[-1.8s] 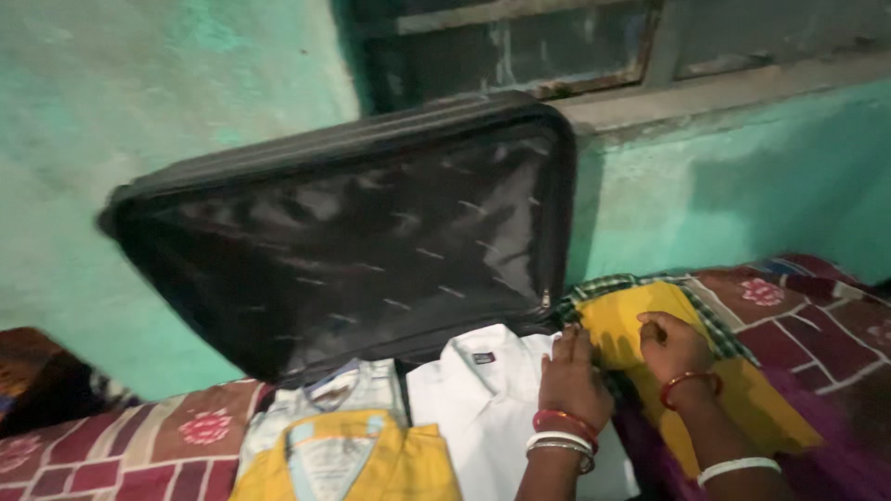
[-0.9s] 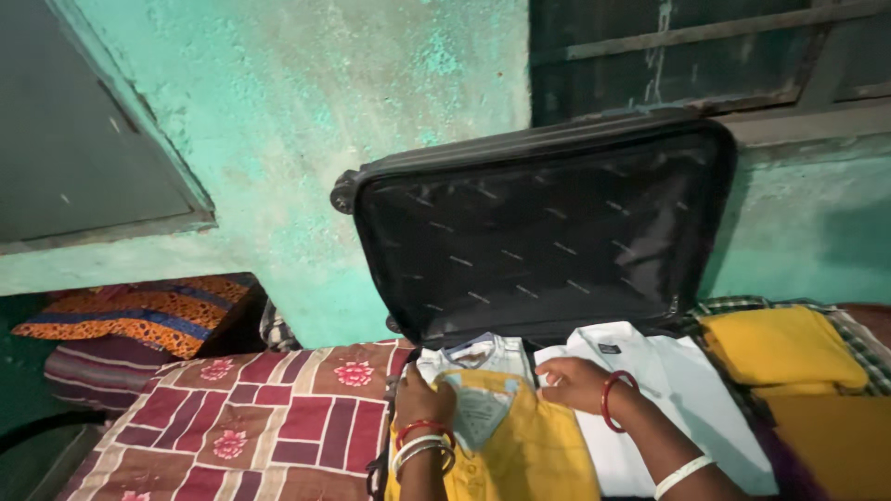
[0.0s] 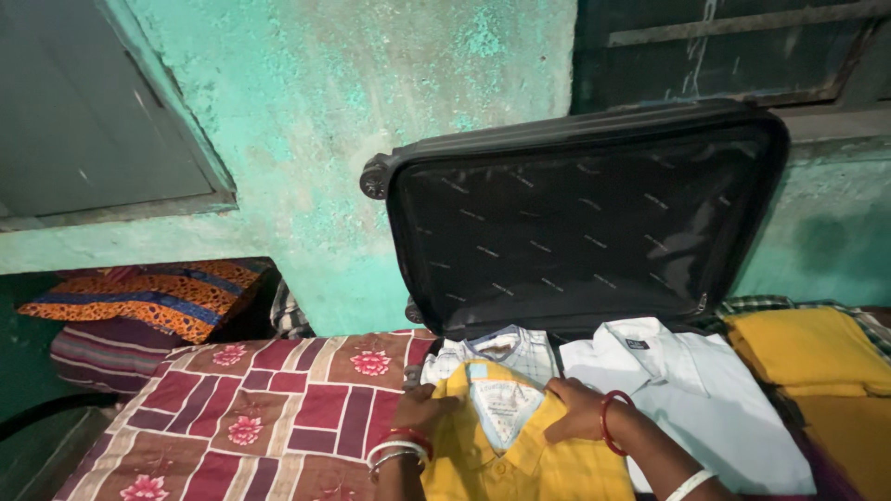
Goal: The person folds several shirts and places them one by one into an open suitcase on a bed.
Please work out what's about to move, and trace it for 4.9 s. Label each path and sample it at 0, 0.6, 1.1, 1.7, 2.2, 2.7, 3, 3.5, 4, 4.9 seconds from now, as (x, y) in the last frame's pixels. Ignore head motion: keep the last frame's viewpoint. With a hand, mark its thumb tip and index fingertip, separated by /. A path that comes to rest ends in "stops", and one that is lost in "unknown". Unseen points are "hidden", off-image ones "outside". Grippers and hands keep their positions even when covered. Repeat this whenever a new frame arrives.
yellow checked shirt: (515, 448) (529, 449) (627, 387) (675, 379) (626, 375) (659, 358) (669, 366) (634, 394) (638, 406) (616, 432)
left hand: (456, 400)/(444, 391) (455, 393)/(451, 388) (492, 306)/(531, 319) (613, 363)/(627, 352) (605, 285)/(579, 274) (653, 301)/(585, 288) (602, 292)/(619, 305) (470, 300)/(507, 300) (427, 321)/(464, 312) (418, 367)/(445, 364)
right hand: (547, 439)/(544, 392) (567, 436)/(553, 405) (669, 352)/(626, 311) (668, 302)/(647, 261) (608, 278)/(575, 286) (672, 298)/(617, 293) (679, 311)/(631, 306) (720, 300)/(669, 292) (783, 313)/(728, 300) (800, 379)/(761, 380)

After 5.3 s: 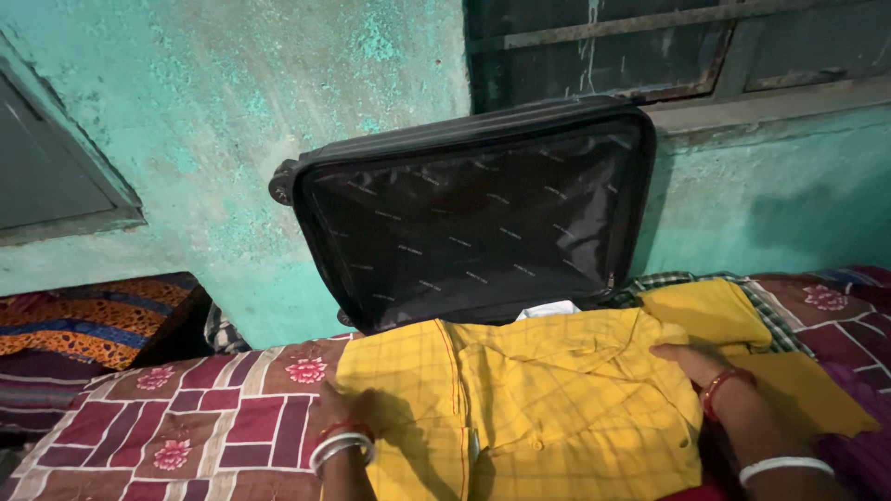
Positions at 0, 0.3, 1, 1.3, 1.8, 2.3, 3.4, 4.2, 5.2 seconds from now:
yellow checked shirt: (518, 406) (517, 410) (529, 402) (529, 402) (535, 394) (524, 387) (527, 393) (523, 391) (536, 397)
left hand: (373, 392)/(324, 386) (437, 358)/(388, 343) (458, 386)/(426, 356) (435, 385)/(426, 357) (398, 381)/(412, 371) (379, 369)/(402, 368) (394, 374)/(403, 365) (421, 350)/(432, 341) (365, 405)/(358, 404)
right hand: (652, 348)/(646, 356) (653, 350)/(649, 360) (542, 334)/(558, 300) (475, 395)/(473, 364) (460, 387)/(456, 363) (459, 447)/(486, 436) (425, 391)/(425, 354) (470, 357)/(465, 333) (434, 390)/(443, 358)

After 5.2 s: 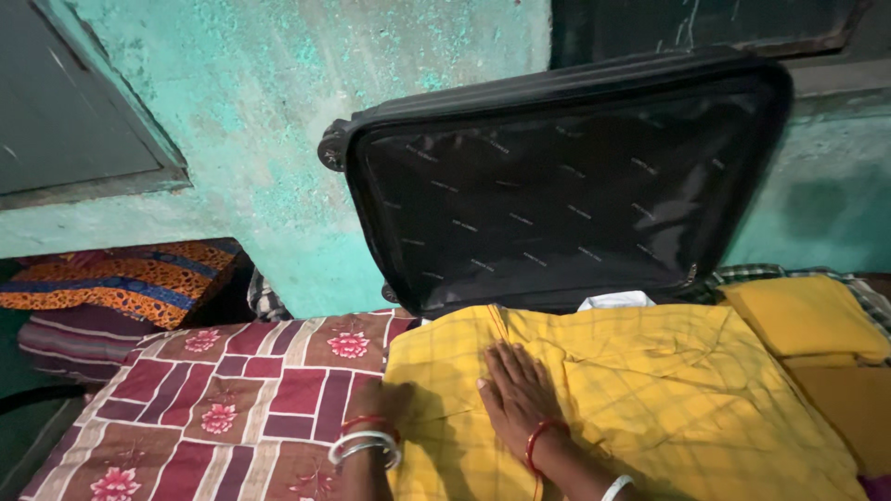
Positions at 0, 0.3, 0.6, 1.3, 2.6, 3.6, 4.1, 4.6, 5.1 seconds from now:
yellow checked shirt: (599, 401) (590, 398) (587, 397) (649, 399) (658, 403) (654, 403) (681, 406) (698, 403) (708, 349)
left hand: (405, 389)/(397, 386) (397, 355)/(399, 353) (407, 338)/(403, 330) (572, 311)/(569, 310) (632, 332)/(616, 299) (574, 366)/(560, 380) (607, 336)/(600, 330) (621, 328)/(631, 311) (542, 322)/(574, 328)
right hand: (483, 383)/(492, 347) (472, 385)/(480, 351) (470, 392)/(467, 360) (580, 307)/(545, 320) (712, 353)/(690, 359) (686, 375)/(690, 350) (614, 343)/(624, 320) (638, 344)/(622, 330) (719, 269)/(679, 255)

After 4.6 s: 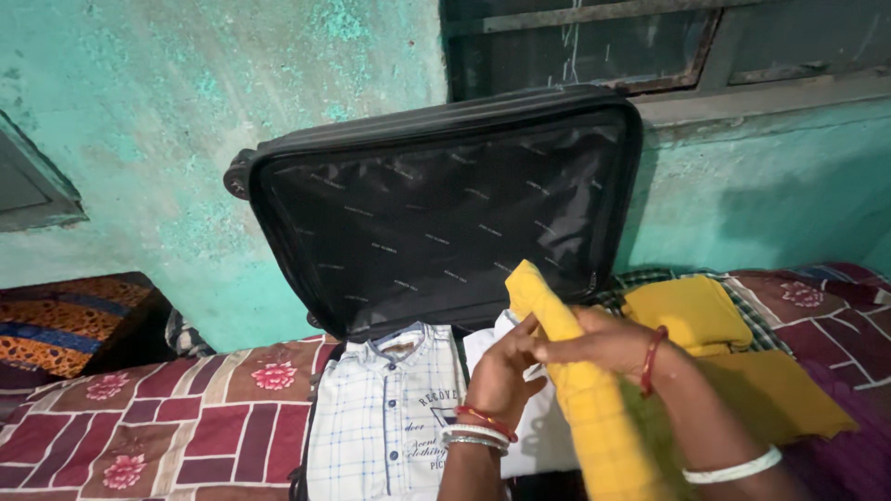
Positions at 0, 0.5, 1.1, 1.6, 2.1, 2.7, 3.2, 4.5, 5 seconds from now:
yellow checked shirt: (599, 397) (601, 348) (512, 320) (534, 388) (534, 398) (524, 402) (503, 398) (489, 405) (481, 408)
left hand: (526, 335)/(539, 318) (459, 336)/(491, 339) (373, 386)/(443, 344) (431, 381)/(436, 383) (441, 376)/(442, 369) (427, 395)/(418, 368) (383, 332)/(395, 332) (417, 396)/(409, 375) (426, 390)/(423, 385)
right hand: (539, 348)/(530, 337) (596, 275)/(568, 265) (550, 258)/(519, 248) (612, 337)/(589, 331) (599, 350)/(591, 353) (556, 358)/(576, 319) (552, 373)/(556, 373) (518, 374)/(510, 374) (503, 379)/(500, 367)

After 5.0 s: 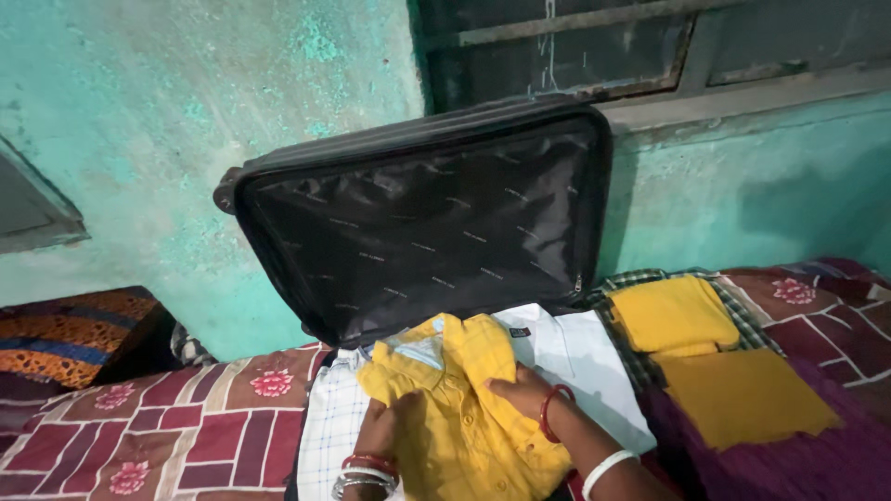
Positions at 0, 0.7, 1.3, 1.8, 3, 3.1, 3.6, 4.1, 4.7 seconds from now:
yellow checked shirt: (466, 411) (589, 334) (732, 322) (711, 323) (695, 329) stops
white checked shirt with printed text: (341, 424) (341, 424) (341, 424) (341, 424) (341, 424) (341, 424) (341, 424) (341, 424) (373, 412)
left hand: (411, 394)/(409, 389) (511, 310)/(494, 282) (667, 296)/(638, 273) (645, 298)/(600, 278) (673, 300)/(648, 281) (668, 302)/(645, 284) (631, 319)/(619, 286) (469, 337)/(448, 306) (374, 407)/(345, 395)
right hand: (488, 382)/(486, 369) (623, 290)/(600, 295) (759, 287)/(749, 284) (754, 286)/(749, 275) (672, 332)/(672, 292) (659, 320)/(670, 288) (645, 304)/(645, 300) (551, 306)/(551, 304) (434, 370)/(456, 354)

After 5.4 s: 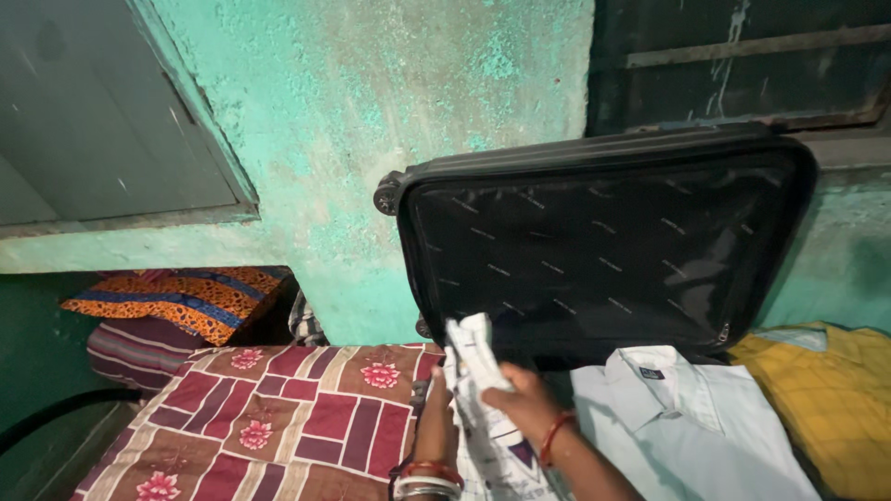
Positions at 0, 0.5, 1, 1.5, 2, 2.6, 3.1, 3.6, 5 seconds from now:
white checked shirt with printed text: (487, 411) (491, 374) (570, 382) (577, 408) (580, 415) (590, 442) (606, 449) (606, 449) (617, 440)
left hand: (440, 379)/(454, 376) (467, 324)/(505, 323) (494, 331)/(538, 328) (436, 405)/(474, 367) (415, 417)/(442, 391) (437, 447)/(445, 448) (495, 422)/(456, 389) (510, 428)/(478, 403) (479, 431)/(472, 394)
right hand: (483, 397)/(477, 382) (505, 321)/(508, 307) (627, 342)/(612, 318) (723, 377)/(705, 362) (753, 400)/(738, 387) (772, 454)/(767, 446) (686, 414)/(707, 380) (652, 432)/(671, 401) (564, 432)/(556, 413)

